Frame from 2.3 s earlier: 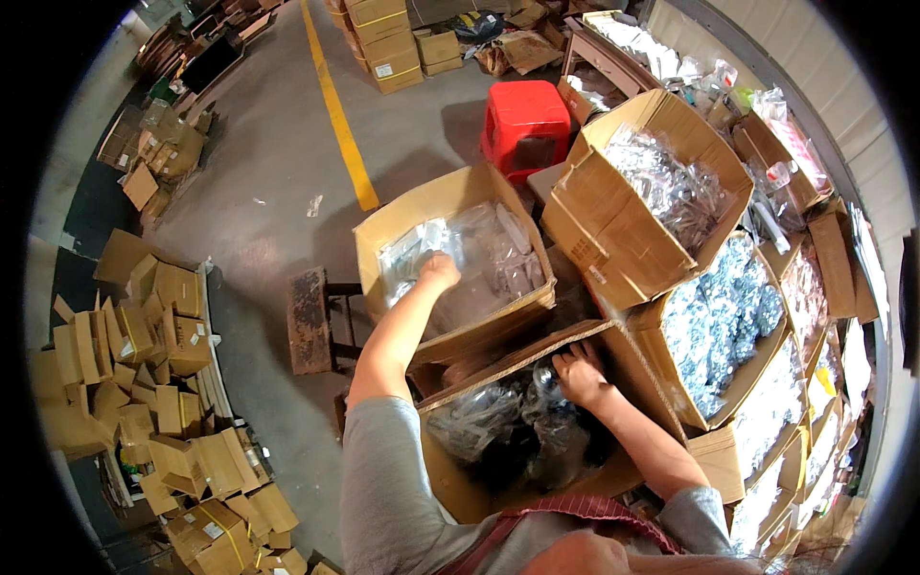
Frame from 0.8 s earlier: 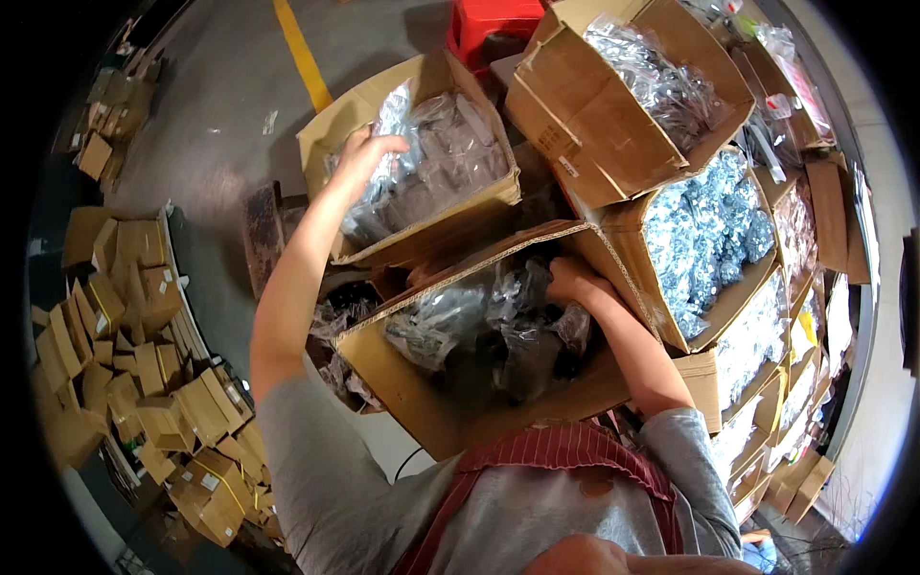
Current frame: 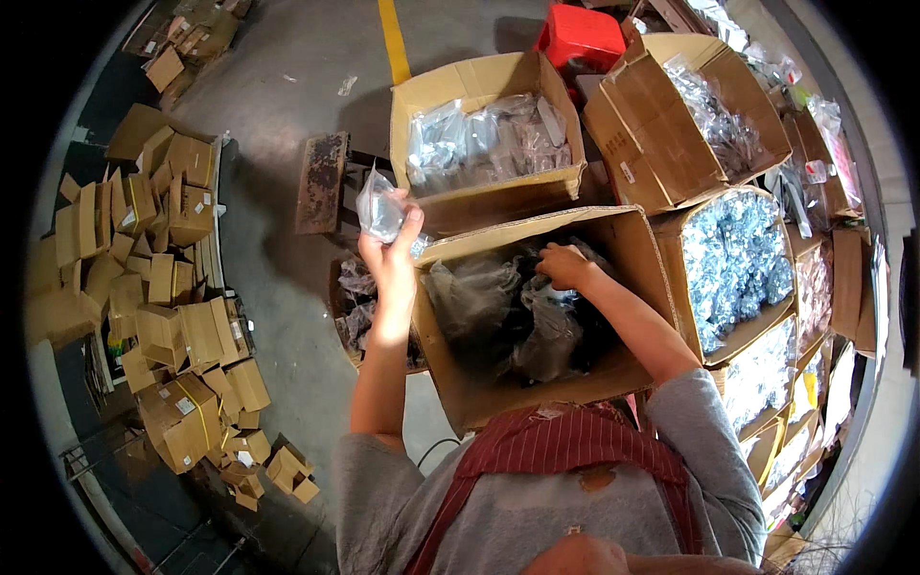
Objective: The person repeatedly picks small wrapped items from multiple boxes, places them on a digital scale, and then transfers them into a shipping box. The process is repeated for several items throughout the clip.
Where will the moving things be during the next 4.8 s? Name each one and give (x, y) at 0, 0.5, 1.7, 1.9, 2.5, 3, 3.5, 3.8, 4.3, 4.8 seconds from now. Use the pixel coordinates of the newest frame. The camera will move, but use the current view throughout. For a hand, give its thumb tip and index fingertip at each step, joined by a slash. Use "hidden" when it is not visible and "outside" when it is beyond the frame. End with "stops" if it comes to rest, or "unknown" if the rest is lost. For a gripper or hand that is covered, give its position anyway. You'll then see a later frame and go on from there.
small clear packet of silver hardware: (381, 208) (387, 200) (523, 252) (519, 248) (529, 197) (538, 191) (665, 201) (700, 433) (688, 512) (702, 529)
black metal bracket in clear plastic: (551, 328) (538, 332) (694, 393) (717, 416) (783, 515) (729, 552) outside outside outside outside
black metal bracket in clear plastic: (474, 299) (474, 299) (474, 299) (474, 299) (474, 299) (515, 220) (645, 225) (680, 432) (651, 508) (672, 520)
left hand: (419, 212)/(402, 194) (415, 214)/(400, 194) (518, 259)/(513, 247) (517, 267)/(517, 245) (558, 240)/(558, 241) (565, 253)/(563, 247) (722, 387)/(754, 331) (701, 531)/(720, 510) (697, 568)/(695, 562) (716, 564)/(719, 561)
right hand: (556, 281)/(543, 273) (563, 280)/(546, 274) (633, 403)/(603, 375) (642, 423)/(624, 395) (692, 458)/(690, 432) (670, 494)/(671, 473) (694, 515)/(702, 489) (684, 550)/(698, 519) (664, 557)/(677, 545) (701, 564)/(713, 552)

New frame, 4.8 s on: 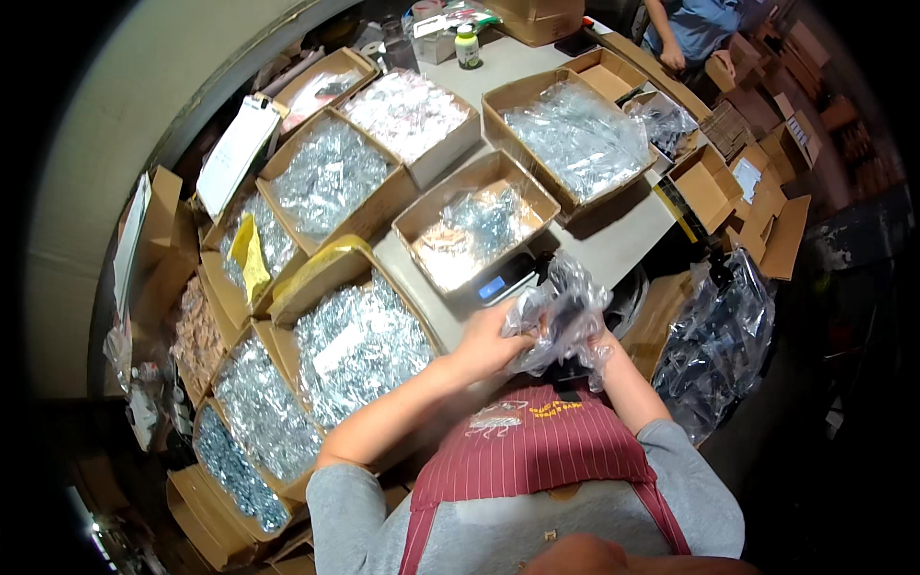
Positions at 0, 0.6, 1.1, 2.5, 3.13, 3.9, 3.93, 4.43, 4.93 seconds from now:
small clear packet of silver hardware: (523, 316) (462, 256) stops
black metal bracket in clear plastic: (571, 319) (598, 289) (603, 310) (540, 336) (522, 331) (518, 399) (518, 406) (470, 558) outside
black metal bracket in clear plastic: (546, 331) (559, 289) (514, 301) (507, 352) (504, 341) (510, 404) (511, 411) (470, 555) outside
empty clear plastic bag: hidden hidden hidden (598, 344) (594, 350) (594, 404) (594, 409) (526, 512) outside
left hand: (539, 342)/(540, 311) (534, 272)/(524, 260) (529, 315)/(522, 290) (447, 336)/(472, 328) (523, 337)/(504, 307) (535, 410)/(507, 393) (536, 419)/(506, 403) (475, 571)/(468, 545) outside
right hand: (571, 315)/(545, 291) (586, 295)/(553, 300) (614, 332)/(568, 327) (549, 312)/(535, 317) (517, 316)/(503, 333) (535, 453)/(519, 445) (539, 459)/(521, 450) (493, 530)/(487, 532) outside

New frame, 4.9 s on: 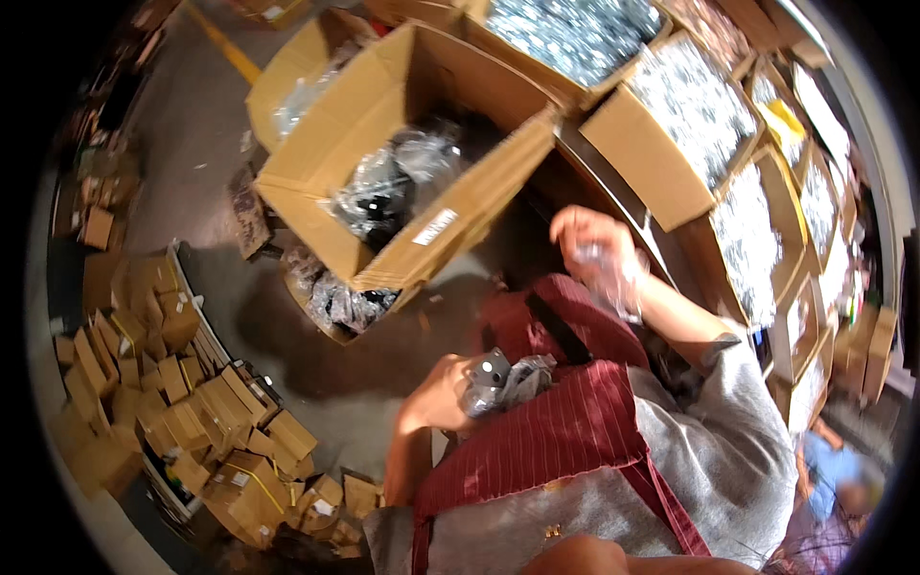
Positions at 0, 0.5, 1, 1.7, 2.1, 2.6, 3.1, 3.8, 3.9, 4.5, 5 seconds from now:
small clear packet of silver hardware: (806, 299) (806, 299) (806, 299) (806, 299) (866, 369) hidden hidden hidden hidden hidden hidden
black metal bracket in clear plastic: (506, 381) (480, 319) (698, 272) (804, 247) (830, 241) (868, 346) (846, 387) (828, 390) stops
black metal bracket in clear plastic: (494, 382) (475, 323) (692, 265) (805, 241) (833, 233) (871, 342) (848, 385) (827, 390) stops
shallow cardboard tray with white outside: (799, 319) (799, 319) (799, 319) (818, 305) (861, 389) (855, 414) (854, 449) (854, 380) (854, 355) (809, 299) (809, 299)
empty clear plastic bag: (609, 276) (430, 103) hidden hidden hidden hidden hidden hidden hidden hidden hidden
left hand: (494, 410)/(494, 385) (475, 318)/(498, 293) (743, 238)/(753, 238) (844, 239)/(841, 240) (861, 239)/(856, 244) (886, 357)/(879, 357) (858, 402)/(853, 398) (855, 346)/(850, 347) (834, 364)/(827, 361) (767, 352)/(760, 345) (757, 333)/(759, 330)
right hand: (574, 235)/(559, 239) (482, 131)/(472, 98) (777, 384)/(783, 374) (816, 356)/(812, 348) (845, 442)/(846, 423) (845, 428)/(855, 438) (839, 459)/(841, 477) (847, 434)/(846, 423) (850, 412)/(849, 398) (803, 359)/(799, 357) (750, 352)/(739, 343)

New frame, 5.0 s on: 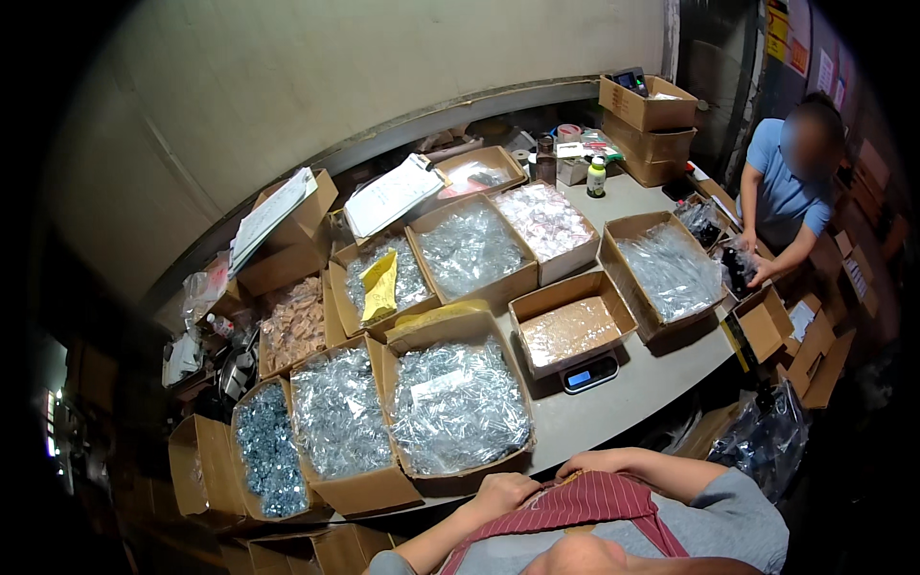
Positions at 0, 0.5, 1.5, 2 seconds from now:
left hand: (535, 499)/(539, 489) (535, 503)/(538, 493) (465, 561)/(474, 565) outside
right hand: (562, 495)/(559, 489) (564, 487)/(563, 483) (608, 496)/(609, 496) (660, 321)/(647, 241)

